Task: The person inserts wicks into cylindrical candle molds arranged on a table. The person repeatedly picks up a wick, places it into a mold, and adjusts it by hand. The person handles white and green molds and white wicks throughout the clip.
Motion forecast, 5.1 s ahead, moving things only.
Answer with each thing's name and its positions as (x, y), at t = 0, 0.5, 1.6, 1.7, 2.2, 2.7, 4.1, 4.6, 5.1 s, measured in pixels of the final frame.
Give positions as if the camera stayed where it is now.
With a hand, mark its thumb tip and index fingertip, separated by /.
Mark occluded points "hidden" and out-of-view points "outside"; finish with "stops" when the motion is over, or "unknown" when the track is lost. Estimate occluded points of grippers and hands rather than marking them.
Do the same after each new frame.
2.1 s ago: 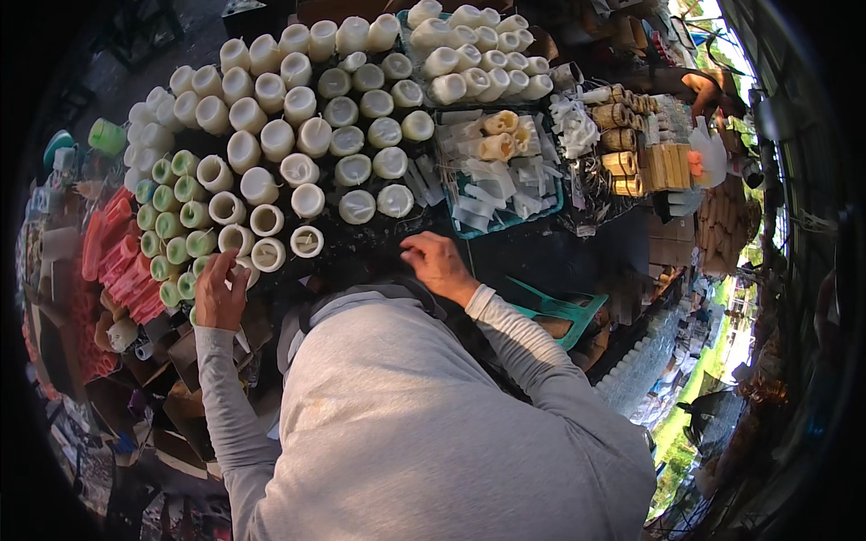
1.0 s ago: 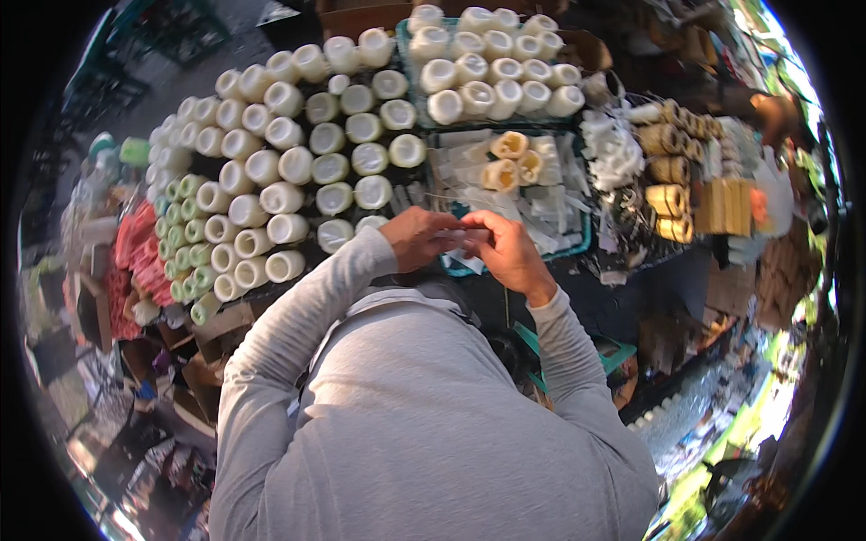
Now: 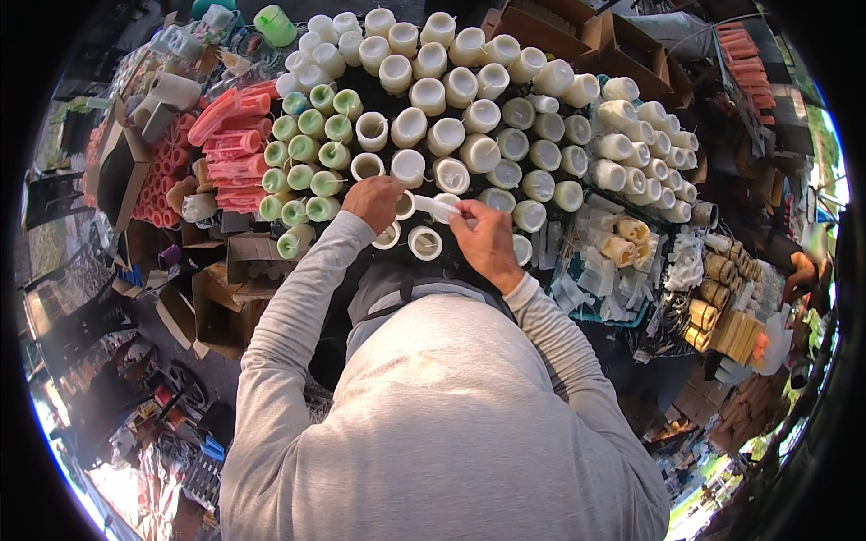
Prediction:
white wax strip: (436, 207) (410, 199) hidden hidden hidden hidden hidden hidden hidden
irregular white wax piece: hidden hidden hidden hidden (558, 286) (593, 277) (513, 308) (409, 240) (407, 203)
left hand: (398, 198)/(399, 193) (397, 201)/(407, 189) (379, 205)/(392, 182) (377, 206)/(392, 183) (380, 209)/(386, 182) (501, 270)/(508, 246) (501, 305)/(504, 301) (341, 232)/(336, 227) (352, 233)/(345, 225)
right hand: (453, 215)/(455, 209) (416, 212)/(421, 200) (550, 266)/(554, 263) (571, 285)/(577, 281) (556, 295)/(571, 281) (596, 274)/(597, 271) (538, 310)/(528, 298) (415, 249)/(416, 235) (412, 213)/(414, 202)

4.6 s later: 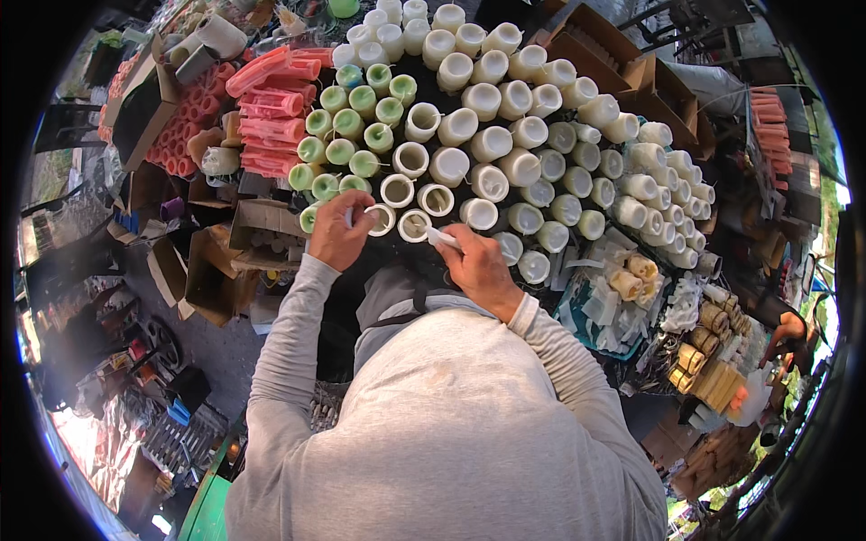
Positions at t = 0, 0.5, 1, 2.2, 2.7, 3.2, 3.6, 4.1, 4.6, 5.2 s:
irregular white wax piece: (442, 238) (444, 201) (446, 207) (484, 245) (467, 216) (459, 227) (466, 243) (447, 263) (464, 194) (441, 198)
left hand: (374, 216)/(368, 210) (385, 219)/(378, 210) (391, 217)/(385, 207) (422, 196)/(432, 190) (436, 205)/(436, 190) (449, 231)/(450, 225) (441, 237)/(447, 238) (432, 250)/(436, 255) (435, 203)/(430, 187) (429, 217)/(426, 211)
right hand: (447, 247)/(450, 233) (448, 211)/(452, 201) (443, 213)/(450, 202) (485, 245)/(482, 236) (464, 216)/(462, 209) (462, 230)/(460, 222) (483, 236)/(470, 235) (450, 258)/(443, 255) (466, 198)/(466, 189) (446, 197)/(445, 197)

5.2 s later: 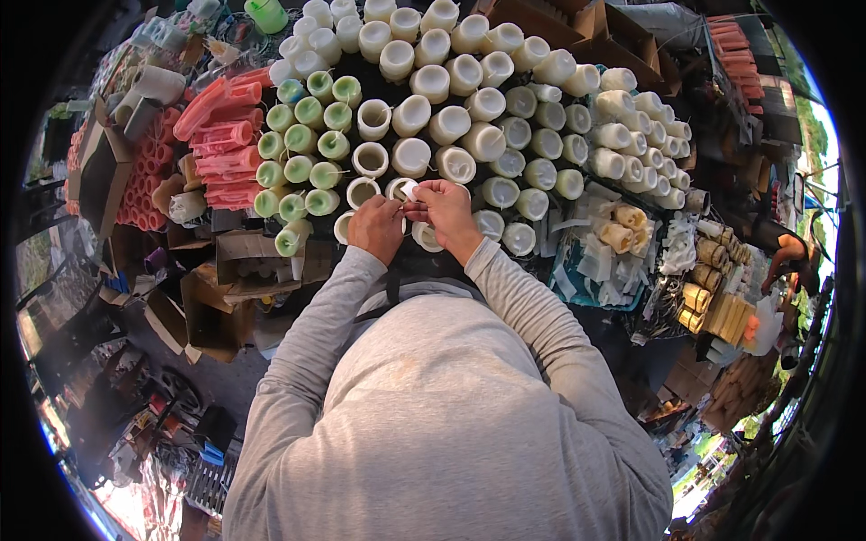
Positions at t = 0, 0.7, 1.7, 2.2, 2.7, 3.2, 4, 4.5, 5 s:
irregular white wax piece: (410, 191) (428, 235) (416, 197) hidden hidden hidden hidden hidden hidden
small white wax fragment: hidden hidden hidden hidden hidden hidden (416, 233) (439, 217) (445, 225)
left hand: (402, 212)/(398, 207) (409, 252)/(417, 214) (398, 189)/(402, 183) (401, 211)/(404, 199) (403, 262)/(403, 251) (382, 260)/(377, 249) (412, 248)/(413, 228) (395, 255)/(393, 248) (408, 262)/(407, 253)
right hand: (415, 188)/(414, 188) (421, 235)/(417, 223) (421, 199)/(423, 193) (449, 230)/(451, 223) (450, 230)/(450, 223) (419, 207)/(412, 200) (418, 235)/(419, 227) (435, 223)/(431, 219) (447, 229)/(448, 220)

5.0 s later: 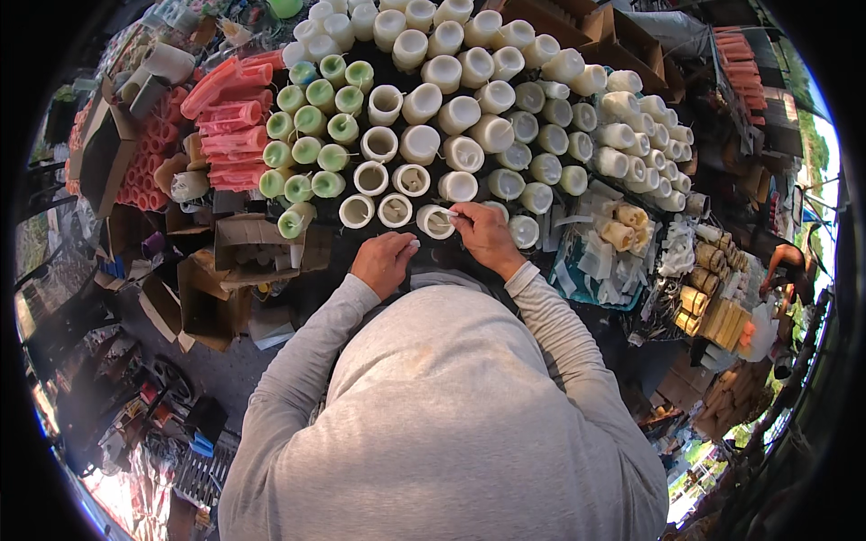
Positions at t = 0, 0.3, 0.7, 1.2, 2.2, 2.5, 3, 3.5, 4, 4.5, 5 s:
small white wax fragment: (451, 214) (459, 216) (441, 234) (431, 234) (443, 223) (442, 226) hidden hidden hidden hidden hidden
flat white wax strip: (564, 277) (564, 277) (564, 277) (564, 277) (564, 277) (564, 277) (564, 277) (559, 273) (617, 294) (587, 276) (491, 276)
left hand: (412, 248)/(412, 240) (415, 246)/(415, 236) (422, 239)/(421, 231) (421, 240)/(421, 232) (429, 249)/(425, 240) (425, 250)/(421, 240) (413, 252)/(400, 252) (491, 283)/(480, 277) (596, 291)/(594, 278) (570, 283)/(572, 266) (482, 272)/(479, 264)
right hand: (453, 217)/(454, 208) (458, 223)/(460, 214) (449, 240)/(450, 234) (435, 242)/(438, 231) (446, 228)/(450, 224) (446, 232)/(449, 226) (531, 279)/(531, 283) (553, 283)/(563, 280) (610, 294)/(606, 289) (602, 282)/(596, 276) (502, 273)/(496, 265)

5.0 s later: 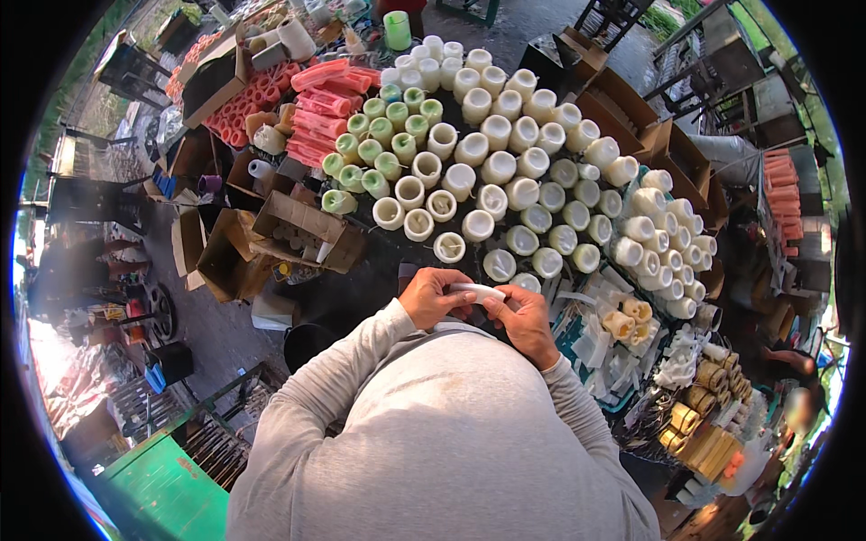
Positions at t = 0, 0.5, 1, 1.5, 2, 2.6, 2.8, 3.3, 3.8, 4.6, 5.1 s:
flat white wax strip: (476, 292) (438, 221) (389, 208) hidden hidden hidden hidden hidden hidden hidden hidden
wide white wax strip: hidden hidden hidden hidden (593, 347) (601, 367) (582, 375) (500, 323) (397, 257) (392, 248) (371, 267)
left hand: (471, 293)/(472, 287) (399, 224)/(396, 220) (386, 224)/(389, 220) (379, 214)/(383, 209) (359, 220)/(361, 202) (591, 363)/(602, 354) (575, 374)/(575, 367) (489, 329)/(489, 321) (387, 264)/(391, 253) (389, 252)/(392, 262) (370, 264)/(374, 268)
right hand: (488, 300)/(486, 294) (450, 235)/(460, 236) (392, 225)/(402, 222) (468, 300)/(474, 300) (585, 354)/(596, 358) (596, 373)/(602, 371) (583, 380)/(583, 374) (505, 324)/(505, 319) (410, 255)/(411, 252) (390, 248)/(395, 241) (445, 218)/(452, 217)

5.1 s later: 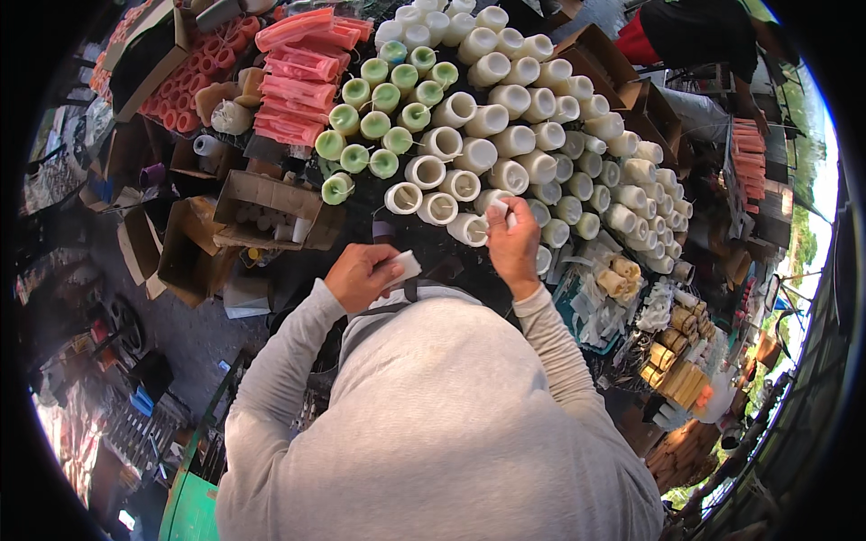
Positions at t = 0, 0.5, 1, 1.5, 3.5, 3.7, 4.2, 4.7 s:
wide white wax strip: (401, 268) (421, 251) (410, 209) (398, 206) (426, 208) (426, 231) (411, 249) (412, 191)
left hand: (402, 267)/(402, 267) (408, 231)/(411, 212) (408, 186)/(417, 178) (408, 190)/(415, 177) (400, 218)/(393, 205) (424, 231)/(420, 223) (390, 230)/(399, 239) (396, 205)/(391, 200)
right hand: (481, 209)/(485, 206) (436, 258)/(441, 250) (425, 228)/(429, 226) (407, 211)/(410, 201) (428, 210)/(433, 205) (429, 233)/(433, 227) (418, 258)/(417, 250) (411, 197)/(416, 186)

